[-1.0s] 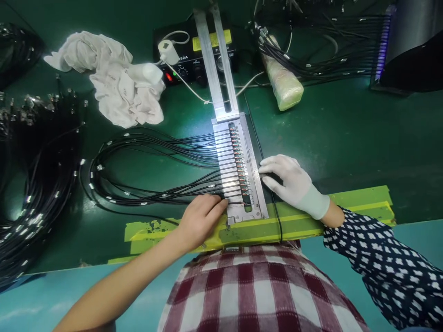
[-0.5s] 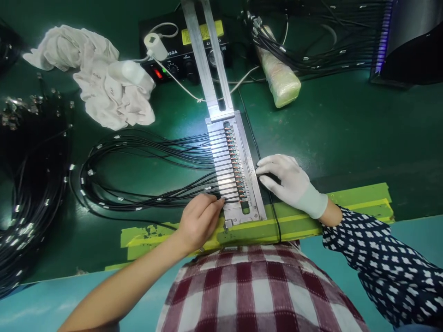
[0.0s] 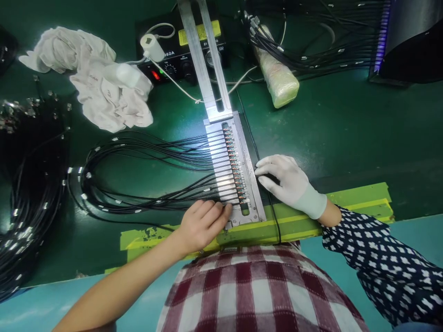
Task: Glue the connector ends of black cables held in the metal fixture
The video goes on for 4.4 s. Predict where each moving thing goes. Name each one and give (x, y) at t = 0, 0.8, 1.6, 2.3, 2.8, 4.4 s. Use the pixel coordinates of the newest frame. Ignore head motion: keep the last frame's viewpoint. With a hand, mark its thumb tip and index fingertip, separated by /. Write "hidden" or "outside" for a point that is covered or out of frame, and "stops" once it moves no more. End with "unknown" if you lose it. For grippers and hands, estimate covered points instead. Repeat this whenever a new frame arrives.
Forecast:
black cable with white tags: (69, 183) (60, 182) (47, 197) (67, 201) (75, 199) hidden
left hand: (223, 214)/(230, 207) (222, 212)/(231, 207) (193, 242)/(198, 237) (226, 216)/(235, 210) (227, 214)/(238, 210) (218, 222)/(238, 210)

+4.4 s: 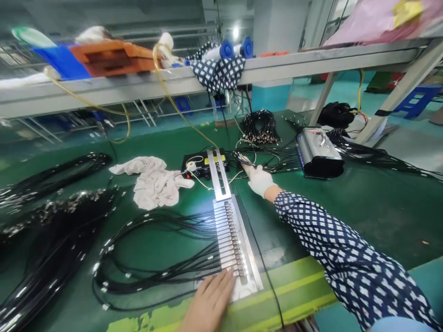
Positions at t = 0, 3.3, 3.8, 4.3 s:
glue dispenser syringe: (244, 161) hidden hidden (323, 200)
plastic-wrapped cardboard sleeve: (249, 171) (257, 187) (251, 192) hidden
left hand: (216, 299)/(235, 279) (245, 248)/(220, 188) (252, 204)/(255, 181) unknown

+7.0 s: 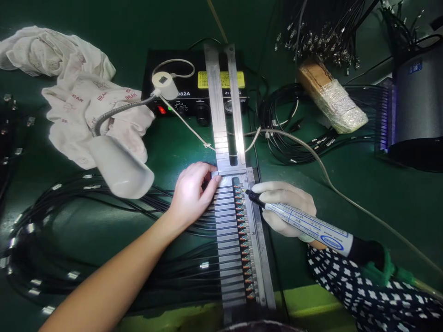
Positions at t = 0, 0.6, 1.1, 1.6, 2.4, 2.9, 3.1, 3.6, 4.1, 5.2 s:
glue dispenser syringe: (316, 231) (314, 228) (320, 235) (317, 234) (318, 235) (328, 247) (322, 241) (323, 244) (319, 239) (326, 253)
right hand: (263, 210)/(260, 202) (263, 208)/(258, 199) (266, 211)/(262, 200) (265, 213)/(260, 204) (263, 213)/(260, 205) (269, 220)/(265, 214) (265, 217)/(263, 212) (265, 217)/(263, 213) (265, 217)/(262, 209) (264, 225)/(263, 222)

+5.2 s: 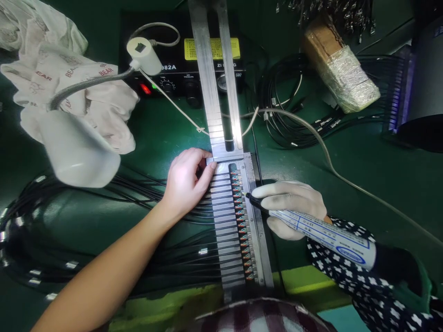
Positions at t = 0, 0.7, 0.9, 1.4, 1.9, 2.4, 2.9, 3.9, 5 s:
glue dispenser syringe: (330, 239) (343, 250) (338, 256) (331, 248) (333, 252) (331, 247) (334, 261) (335, 260) (333, 269)
right hand: (263, 212)/(263, 209) (271, 214)/(268, 213) (272, 221)/(269, 220) (265, 217)/(264, 216) (266, 220)/(267, 218) (266, 215)/(265, 212) (267, 228)/(267, 224) (266, 228)/(267, 224) (268, 234)/(267, 230)

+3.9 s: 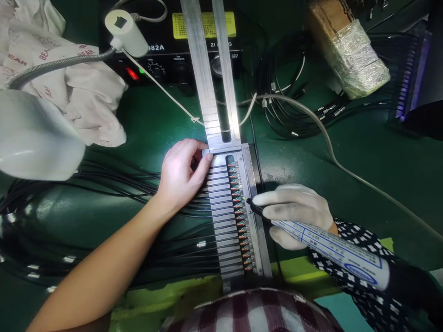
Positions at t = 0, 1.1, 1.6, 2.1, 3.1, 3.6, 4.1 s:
glue dispenser syringe: (336, 253) (334, 262) (336, 265) (332, 259) (335, 272) (338, 276) (333, 271)
right hand: (265, 221)/(266, 217) (266, 226)/(266, 223) (268, 229)/(267, 226) (268, 225)/(266, 222) (269, 235)/(267, 231) (269, 236)/(269, 235) (267, 232)/(267, 232)

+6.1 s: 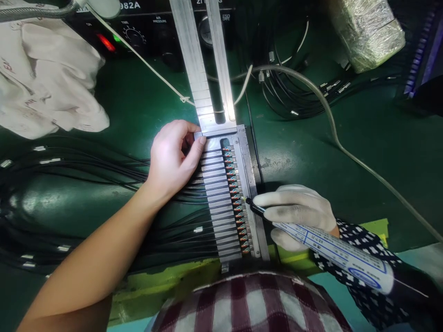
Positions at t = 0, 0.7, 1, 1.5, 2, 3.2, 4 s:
glue dispenser syringe: (339, 257) (342, 271) (342, 271) (343, 273) (342, 269) (346, 283) (344, 279)
right hand: (269, 220)/(267, 219) (272, 232)/(270, 229) (272, 230)/(269, 228) (273, 234)/(270, 231) (274, 232)/(271, 229) (275, 241)/(273, 240) (273, 239)/(272, 236)

